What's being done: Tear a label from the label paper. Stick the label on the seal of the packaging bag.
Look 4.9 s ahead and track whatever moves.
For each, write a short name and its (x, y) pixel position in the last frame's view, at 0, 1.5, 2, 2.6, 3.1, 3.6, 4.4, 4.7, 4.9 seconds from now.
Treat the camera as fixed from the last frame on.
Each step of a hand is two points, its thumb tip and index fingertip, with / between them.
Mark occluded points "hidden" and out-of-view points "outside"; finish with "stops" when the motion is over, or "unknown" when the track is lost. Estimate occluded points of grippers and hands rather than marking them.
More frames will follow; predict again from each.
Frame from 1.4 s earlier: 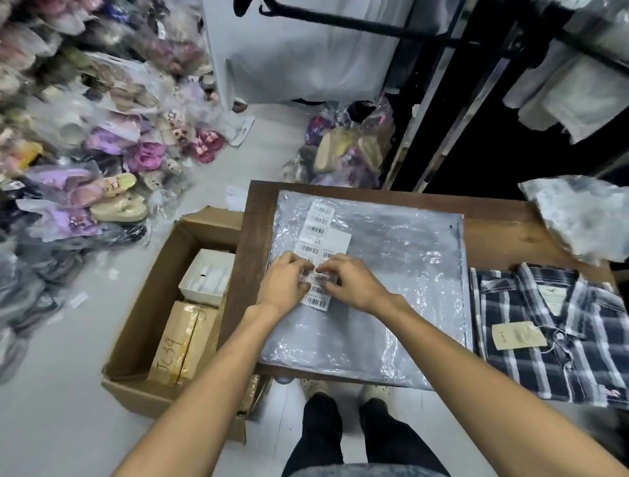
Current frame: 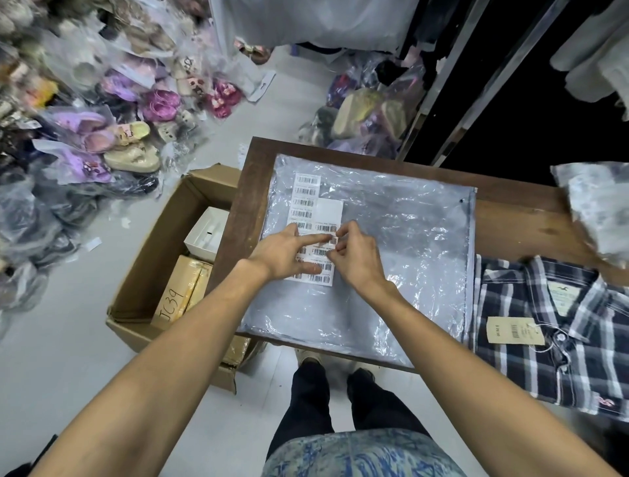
small barcode label: hidden (324, 249) (323, 252) (321, 254) (378, 243) (465, 228) (485, 214) (476, 215) (475, 214)
left hand: (320, 270)/(328, 235) (322, 269)/(335, 230) (320, 269)/(334, 230) (303, 277)/(329, 223) (370, 237)/(377, 222) (446, 227)/(454, 230) (474, 213)/(465, 212) (467, 212)/(459, 203) (463, 210)/(457, 198)
right hand: (332, 254)/(337, 238) (330, 261)/(329, 259) (326, 265)/(325, 263) (326, 269)/(326, 269) (385, 256)/(383, 257) (473, 234)/(471, 236) (503, 218)/(516, 194) (486, 221)/(505, 192) (479, 223)/(502, 192)

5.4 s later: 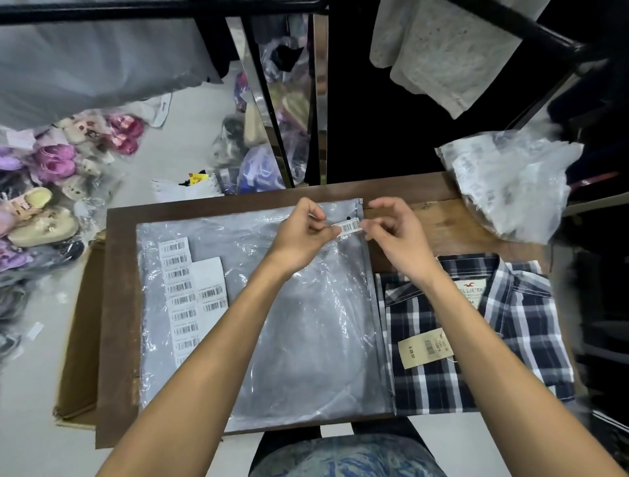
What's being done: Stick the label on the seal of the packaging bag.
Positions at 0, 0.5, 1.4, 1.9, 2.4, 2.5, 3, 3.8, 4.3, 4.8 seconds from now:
small barcode label: (349, 227) (344, 214) (342, 219) (343, 218) (343, 220) (345, 221) hidden hidden (342, 225) (342, 224)
left hand: (337, 228)/(322, 222) (338, 216)/(334, 211) (335, 215)/(318, 204) (334, 217)/(314, 203) (333, 220)/(315, 213) (333, 220)/(318, 216) (328, 221)/(318, 220) (328, 222)/(316, 220) (331, 224)/(316, 220) (331, 223)/(324, 218)
right hand: (364, 224)/(369, 207) (354, 213)/(355, 211) (354, 214)/(365, 201) (353, 215)/(365, 199) (354, 216)/(366, 205) (357, 216)/(367, 205) (334, 209)/(353, 205) (334, 208)/(353, 200) (355, 207)/(377, 200) (347, 221)/(366, 212)

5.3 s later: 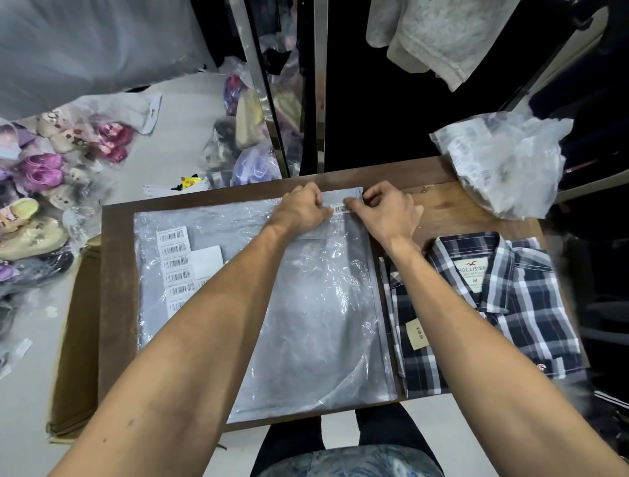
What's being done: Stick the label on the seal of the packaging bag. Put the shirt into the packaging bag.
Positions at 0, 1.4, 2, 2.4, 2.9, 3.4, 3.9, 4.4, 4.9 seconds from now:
clear plastic packaging bag: (261, 305) (261, 305) (268, 317) (264, 321) (243, 322) (252, 322) (252, 323) (262, 315) (260, 309)
folded plaid shirt: (486, 315) (478, 333) (485, 321) (469, 306) (468, 297) (416, 305) (396, 319) (377, 310) (370, 299)
left hand: (331, 208)/(318, 206) (378, 271)/(364, 255) (365, 287)/(364, 287) (357, 291)/(358, 292) (337, 291)/(335, 292) (353, 281)/(351, 283) (354, 283)/(356, 288) (367, 280)/(367, 280) (365, 280)/(366, 280)
right hand: (345, 194)/(364, 197) (432, 249)/(422, 237) (417, 295)/(409, 271) (428, 239)/(416, 229) (455, 219)/(443, 213) (388, 231)/(384, 227) (409, 266)/(411, 242) (391, 256)/(398, 233) (424, 261)/(427, 244)

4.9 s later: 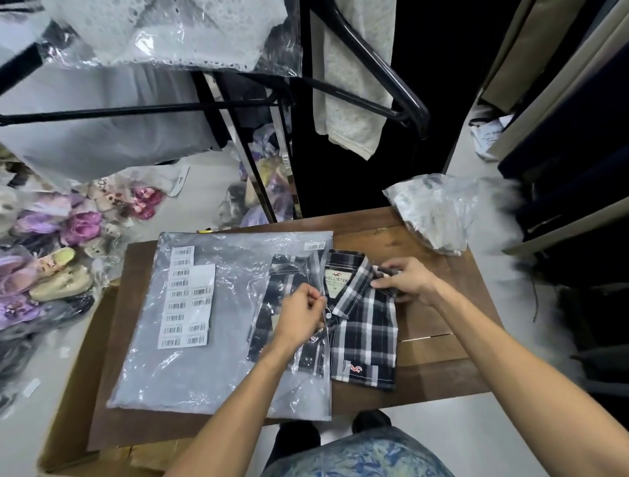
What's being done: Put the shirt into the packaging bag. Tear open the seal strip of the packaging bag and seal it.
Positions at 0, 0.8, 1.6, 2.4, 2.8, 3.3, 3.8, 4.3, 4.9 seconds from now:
folded plaid shirt: (329, 320) (297, 316) (267, 323) (241, 324) (233, 326) stops
left hand: (320, 299)/(321, 299) (319, 309)/(312, 320) (321, 308)/(316, 317) (325, 303)/(321, 312) (328, 303)/(324, 311) (302, 268)/(305, 244) (312, 262)/(318, 226) (309, 264)/(321, 225) (309, 259)/(316, 229)
right hand: (371, 285)/(376, 273) (359, 284)/(359, 285) (355, 273)/(334, 294) (365, 263)/(323, 281) (350, 258)/(306, 283) (335, 239)/(332, 237) (320, 229)/(323, 234) (323, 251)/(324, 255) (330, 284)/(331, 289)

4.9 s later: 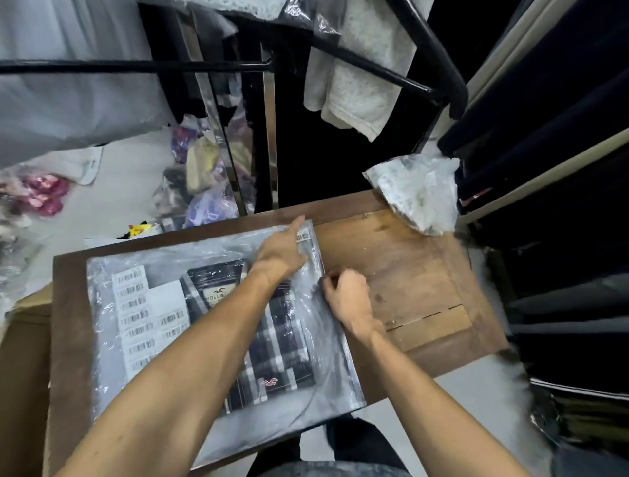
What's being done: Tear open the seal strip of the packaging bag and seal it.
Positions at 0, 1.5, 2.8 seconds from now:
clear plastic packaging bag: (218, 339) (242, 348) (228, 356)
left hand: (302, 253)/(305, 219) (361, 376)/(343, 305) (310, 352)/(293, 304)
right hand: (328, 277)/(326, 282) (351, 319)/(357, 335) (335, 357)/(339, 351)

